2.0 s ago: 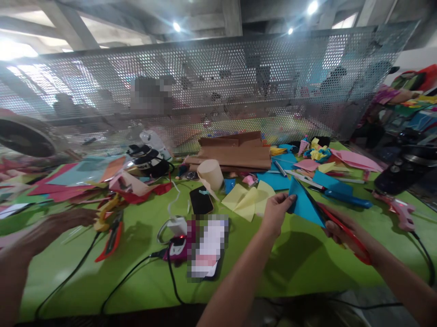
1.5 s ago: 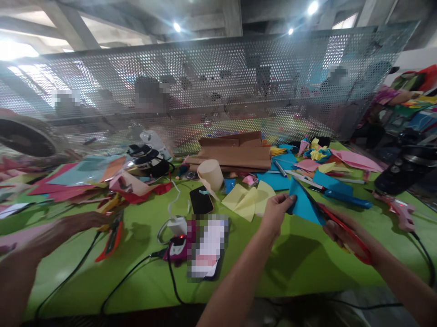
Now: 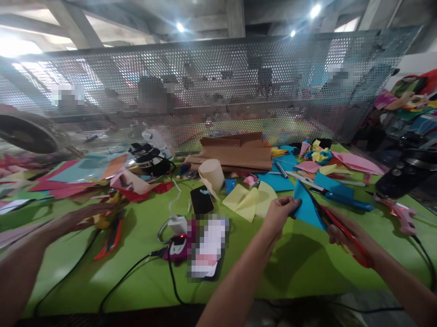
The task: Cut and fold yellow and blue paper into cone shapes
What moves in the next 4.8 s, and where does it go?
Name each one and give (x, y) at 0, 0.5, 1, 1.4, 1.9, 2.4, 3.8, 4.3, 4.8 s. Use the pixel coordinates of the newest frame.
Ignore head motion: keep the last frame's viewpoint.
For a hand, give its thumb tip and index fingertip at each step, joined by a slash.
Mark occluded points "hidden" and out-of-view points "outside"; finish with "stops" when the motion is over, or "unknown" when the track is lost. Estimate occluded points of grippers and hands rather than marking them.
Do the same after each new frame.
folded blue paper: (307, 206) (307, 206) (307, 207) (307, 207) (307, 207) (310, 212) (282, 189) stops
red-handled scissors: (333, 220) (332, 220) (332, 220) (332, 220) (332, 219) (333, 218) (367, 220) stops
left hand: (302, 199)/(298, 207) (302, 199)/(298, 207) (303, 199)/(299, 208) (303, 200)/(299, 209) (303, 200)/(299, 208) (306, 203)/(300, 211) (282, 185)/(275, 191) stops
right hand: (323, 225)/(315, 206) (323, 225)/(316, 206) (323, 223)/(315, 207) (321, 225)/(314, 208) (324, 226)/(316, 207) (325, 224)/(316, 208) (378, 229)/(365, 218) (351, 203)/(347, 206) (319, 204)/(318, 205)

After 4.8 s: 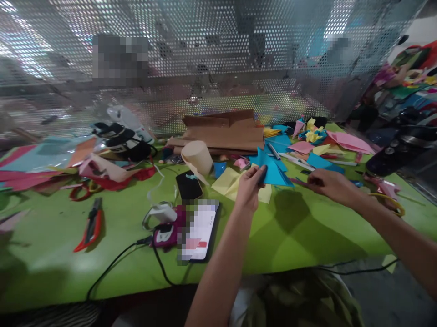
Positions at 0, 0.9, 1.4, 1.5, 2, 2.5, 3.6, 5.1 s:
folded blue paper: (272, 170) (271, 170) (277, 173) (278, 172) (294, 186) (290, 178) (299, 178) (293, 178)
left hand: (269, 166)/(263, 173) (269, 166)/(263, 173) (274, 168)/(268, 175) (275, 168)/(269, 176) (289, 178)/(286, 183) (283, 177)/(281, 181) (285, 178)/(286, 181) (284, 175)/(281, 183)
right hand: (310, 185)/(309, 186) (304, 235)/(292, 209) (325, 266)/(304, 242) (346, 285)/(323, 261) (326, 191)/(319, 187) (290, 176)/(292, 177) (296, 175)/(295, 173) (297, 179)/(291, 177)

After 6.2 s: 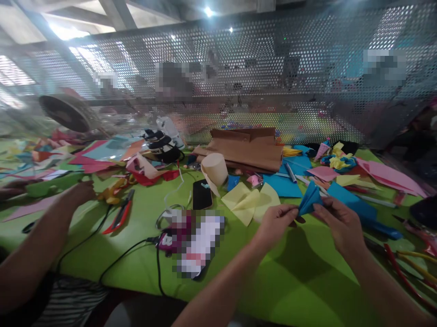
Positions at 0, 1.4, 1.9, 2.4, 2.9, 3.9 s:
folded blue paper: (311, 198) (314, 203) (315, 203) (314, 200) (313, 204) (310, 212)
left hand: (301, 210)/(305, 213) (301, 214)/(300, 205) (297, 211)/(300, 207) (295, 209)/(298, 208) (296, 212)/(299, 209) (298, 212)/(304, 210)
right hand: (316, 207)/(316, 205) (317, 201)/(323, 201) (316, 203)/(321, 201) (317, 204)/(323, 190) (318, 202)/(325, 204) (314, 205)/(321, 206)

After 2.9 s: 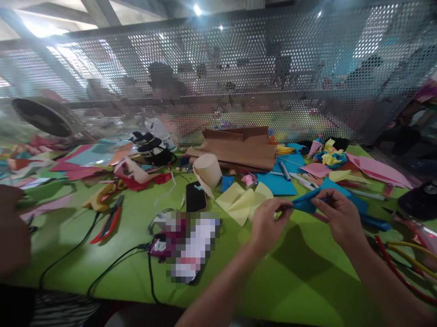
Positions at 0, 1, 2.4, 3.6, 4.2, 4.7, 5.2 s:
folded blue paper: (307, 201) (303, 209) (298, 205) (297, 206) (302, 204) (300, 205) (303, 211)
right hand: (311, 198)/(318, 200) (308, 202)/(314, 203) (306, 203)/(307, 194) (302, 203)/(305, 206) (310, 198)/(313, 193) (301, 206)/(301, 200) (304, 207)/(304, 201)

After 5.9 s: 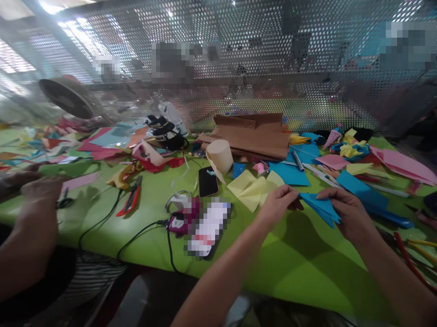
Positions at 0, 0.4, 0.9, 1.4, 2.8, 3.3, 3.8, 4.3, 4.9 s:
folded blue paper: (321, 207) (319, 210) (308, 196) (306, 193) (315, 188) (318, 187) (308, 193) (313, 199) (320, 189)
left hand: (301, 191)/(297, 199) (300, 193)/(298, 205) (298, 190)/(290, 201) (298, 191)/(292, 204) (301, 192)/(299, 204) (303, 196)/(300, 205) (308, 198)/(304, 205) (303, 203)/(298, 210) (295, 188)/(294, 199)
right hand: (322, 198)/(322, 198) (318, 202)/(318, 202) (321, 191)/(312, 189) (312, 198)/(316, 202) (322, 190)/(321, 193) (326, 188)/(326, 192) (320, 194)/(317, 201) (315, 198)/(313, 197) (323, 191)/(327, 195)

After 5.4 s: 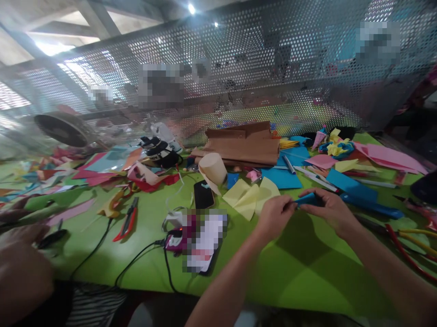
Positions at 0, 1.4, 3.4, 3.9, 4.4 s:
folded blue paper: (307, 200) (307, 185) (255, 178) hidden hidden
flat blue paper piece: (282, 179) (282, 179) (282, 179) (277, 176) (304, 171)
left hand: (294, 206)/(290, 213) (280, 188)/(282, 198) (253, 182)/(253, 175) (249, 184)/(246, 176) (255, 188)/(251, 172)
right hand: (299, 206)/(301, 198) (315, 191)/(322, 196) (305, 191)/(304, 188) (292, 181)/(287, 180) (321, 168)/(316, 163)

